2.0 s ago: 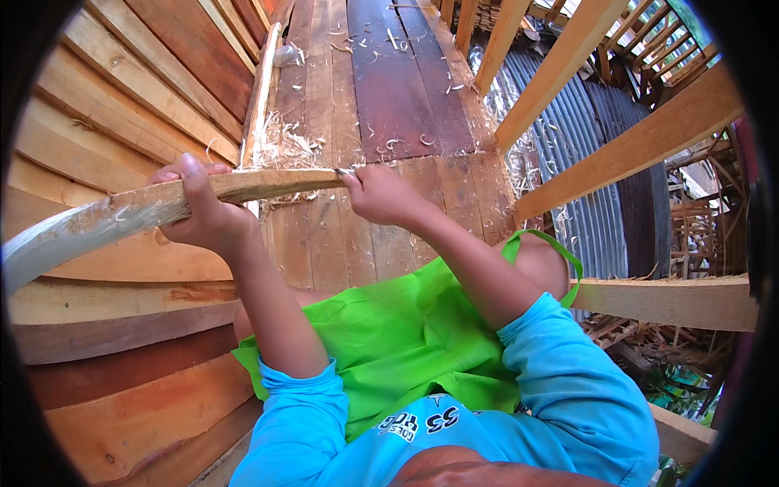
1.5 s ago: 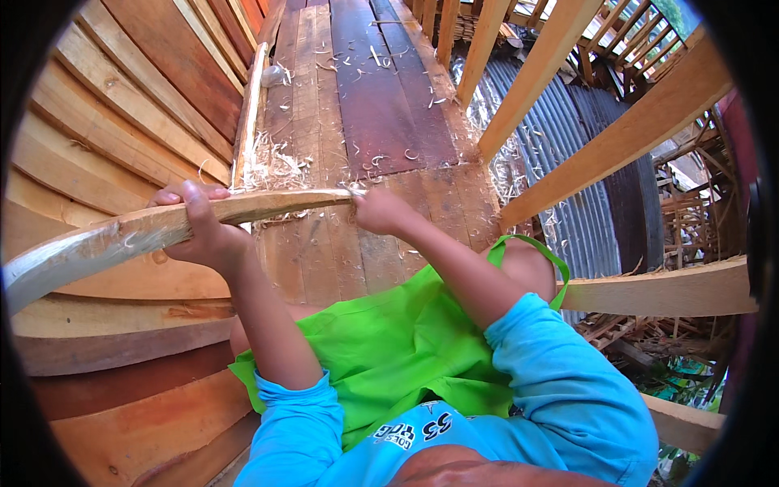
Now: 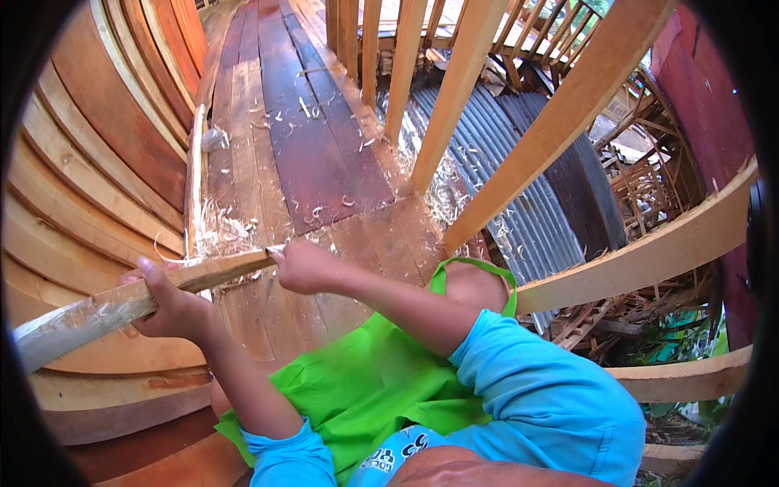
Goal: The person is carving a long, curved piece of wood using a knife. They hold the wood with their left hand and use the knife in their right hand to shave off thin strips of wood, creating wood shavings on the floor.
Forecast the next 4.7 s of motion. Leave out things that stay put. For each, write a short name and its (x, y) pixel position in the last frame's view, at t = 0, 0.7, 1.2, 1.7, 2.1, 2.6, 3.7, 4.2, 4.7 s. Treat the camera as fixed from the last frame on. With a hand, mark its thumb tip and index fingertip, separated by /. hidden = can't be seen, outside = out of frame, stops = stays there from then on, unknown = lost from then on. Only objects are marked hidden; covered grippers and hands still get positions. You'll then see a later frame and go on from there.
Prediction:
long curved piece of wood: (136, 300) (138, 295) (140, 294) (136, 283) (139, 281) (148, 272) (115, 327) (103, 339) (103, 352)
small carving knife: (270, 253) (288, 249) (285, 247) (318, 236) (325, 245) (317, 241) (318, 235) (325, 218) (309, 249)
left hand: (138, 261)/(148, 273) (133, 256)/(130, 270) (141, 251)/(136, 266) (135, 250)/(126, 261) (139, 247)/(130, 255) (160, 231)/(146, 241) (108, 285)/(100, 299) (93, 303)/(81, 324) (81, 320)/(80, 332)
right hand: (285, 257)/(296, 266) (296, 253)/(309, 262) (307, 256)/(321, 263) (332, 256)/(341, 260) (336, 262)/(343, 259) (333, 260)/(337, 252) (334, 249)/(337, 248) (341, 241)/(349, 225) (311, 260)/(310, 241)

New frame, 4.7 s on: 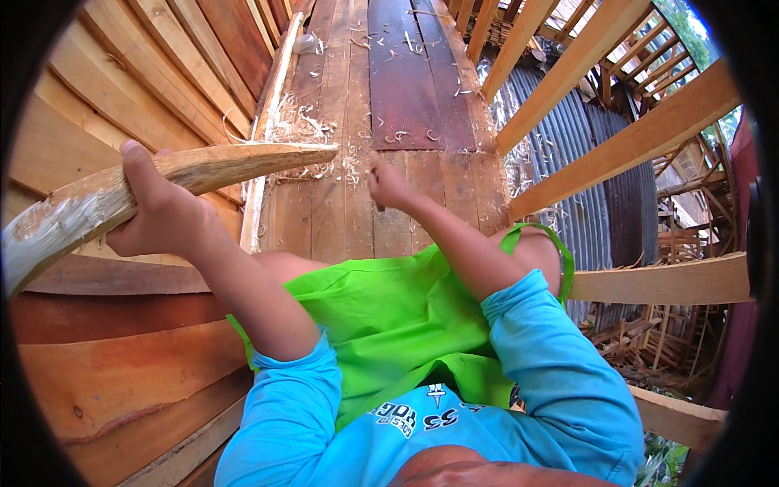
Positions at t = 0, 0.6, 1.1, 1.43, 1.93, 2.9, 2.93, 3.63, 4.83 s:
long curved piece of wood: (134, 189) (138, 180) (147, 191) (148, 195) (153, 190) (160, 189) (159, 189) (151, 199) (158, 212)
small carving knife: (374, 168) (384, 192) (369, 214) (348, 181) (442, 125) (350, 169) (356, 170) (354, 168) (373, 182)
left hand: (124, 142)/(114, 164) (138, 130)/(122, 150) (111, 156)/(96, 178) (111, 157)/(94, 182) (120, 149)/(100, 175) (118, 151)/(98, 176) (118, 151)/(98, 177) (105, 167)/(89, 189) (84, 197)/(84, 210)
right hand: (373, 179)/(376, 161) (383, 180)/(391, 181) (365, 202)/(371, 188) (344, 193)/(345, 194) (432, 141)/(436, 143) (348, 183)/(349, 183) (352, 180)/(353, 180) (383, 184)/(381, 175) (393, 174)/(385, 167)

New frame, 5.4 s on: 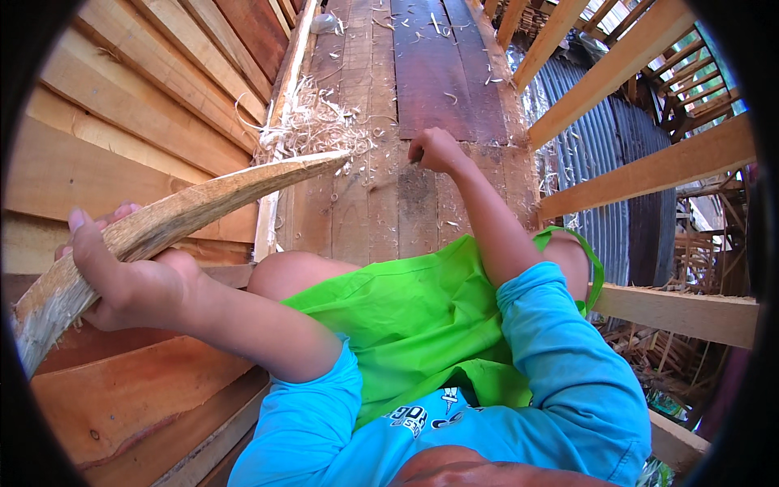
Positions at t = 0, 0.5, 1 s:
small carving knife: (404, 167) (480, 107) (444, 123)
left hand: (78, 211)/(87, 233) (82, 212)/(84, 226) (101, 181)/(95, 201)
right hand: (421, 160)/(411, 155) (460, 126)/(469, 117) (434, 128)/(433, 131)

